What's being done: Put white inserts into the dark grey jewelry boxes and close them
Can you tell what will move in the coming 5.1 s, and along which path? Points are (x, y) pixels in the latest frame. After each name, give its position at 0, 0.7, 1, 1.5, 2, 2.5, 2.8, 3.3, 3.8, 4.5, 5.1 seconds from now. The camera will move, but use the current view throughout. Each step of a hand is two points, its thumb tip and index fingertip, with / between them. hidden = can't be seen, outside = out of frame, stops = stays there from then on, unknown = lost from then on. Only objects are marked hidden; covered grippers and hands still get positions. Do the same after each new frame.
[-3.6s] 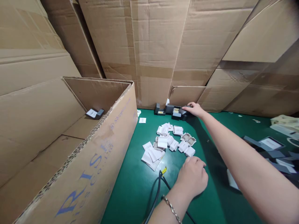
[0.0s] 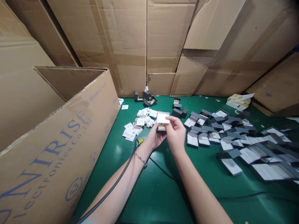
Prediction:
dark grey hinged jewelry box: (162, 126) (165, 126) (166, 126) (168, 127) (169, 128) (169, 128) (169, 128) (170, 129) (166, 126) (173, 130) (172, 132)
small white paper liner: (163, 118) (171, 126) (170, 128) (167, 130) (167, 132) (167, 131) (167, 132) (167, 131) (165, 127) hidden hidden
left hand: (159, 122)/(166, 123) (158, 121)/(166, 123) (160, 122)/(168, 124) (163, 121)/(169, 126) (165, 123)/(170, 124) (164, 122)/(169, 127) (164, 123)/(170, 125) (165, 123)/(170, 126) (160, 122)/(167, 125) (171, 127)/(174, 128) (175, 136)/(174, 132)
right hand: (166, 122)/(166, 119) (171, 125)/(171, 124) (170, 129)/(166, 126) (171, 132)/(165, 131) (171, 133)/(165, 131) (172, 133)/(165, 131) (172, 133)/(165, 131) (172, 133)/(166, 128) (170, 128)/(173, 119) (168, 128)/(169, 124) (171, 127)/(170, 125)

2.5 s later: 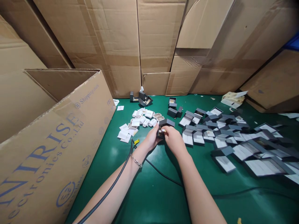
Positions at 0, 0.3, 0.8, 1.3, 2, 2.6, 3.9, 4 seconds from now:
left hand: (158, 122)/(163, 127) (159, 123)/(165, 125) (160, 123)/(164, 126) (154, 122)/(162, 125) (165, 127)/(168, 128) (169, 135)/(169, 132) (165, 131)/(166, 129) (166, 133)/(168, 130)
right hand: (166, 133)/(160, 131) (166, 133)/(160, 131) (167, 133)/(161, 128) (165, 128)/(167, 118) (163, 128)/(164, 124) (165, 127)/(165, 125) (173, 124)/(175, 121) (173, 125)/(173, 122)

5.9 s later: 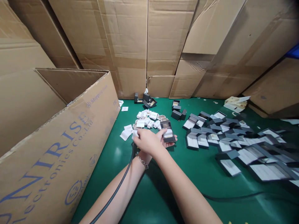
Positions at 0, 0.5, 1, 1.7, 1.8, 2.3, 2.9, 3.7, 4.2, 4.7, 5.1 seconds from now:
dark grey hinged jewelry box: hidden (169, 135) (168, 135) (170, 133) (170, 133) (170, 133) (171, 132) (173, 136) stops
flat white lid insert: (135, 133) (173, 124) (175, 124) (170, 131) (171, 131) (171, 131) (171, 131) (172, 136) (175, 135) (174, 137) (173, 137)
right hand: (137, 137)/(137, 139) (176, 128)/(172, 131) (178, 127)/(175, 132) (175, 130)/(174, 131) (175, 130)/(174, 130) (176, 131)/(173, 131) (175, 130)/(174, 130) (177, 128)/(177, 127) (179, 130)/(179, 127) stops

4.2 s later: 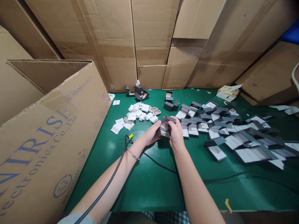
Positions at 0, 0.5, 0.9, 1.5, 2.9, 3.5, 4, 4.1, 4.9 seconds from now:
dark grey hinged jewelry box: (166, 127) (166, 127) (166, 128) (152, 120) (148, 116) (151, 116) stops
flat white lid insert: (165, 126) (164, 128) (164, 128) (153, 120) (147, 113) hidden hidden hidden hidden
white cushion insert with flap: hidden hidden hidden hidden (168, 111) (160, 116) (160, 115) (160, 115) (159, 118)
left hand: (162, 121)/(168, 122) (160, 121)/(167, 124) (160, 121)/(169, 124) (150, 116)/(158, 121) (142, 113)/(149, 114) (145, 114)/(151, 113) (146, 114)/(151, 114) (146, 114)/(151, 114) (148, 114)/(151, 115)
right hand: (168, 121)/(169, 118) (168, 121)/(170, 119) (167, 122)/(169, 119) (168, 119)/(165, 117) (166, 118)/(174, 111) (161, 117)/(163, 114) (161, 116)/(162, 116) (161, 116)/(162, 116) (160, 119)/(160, 116)

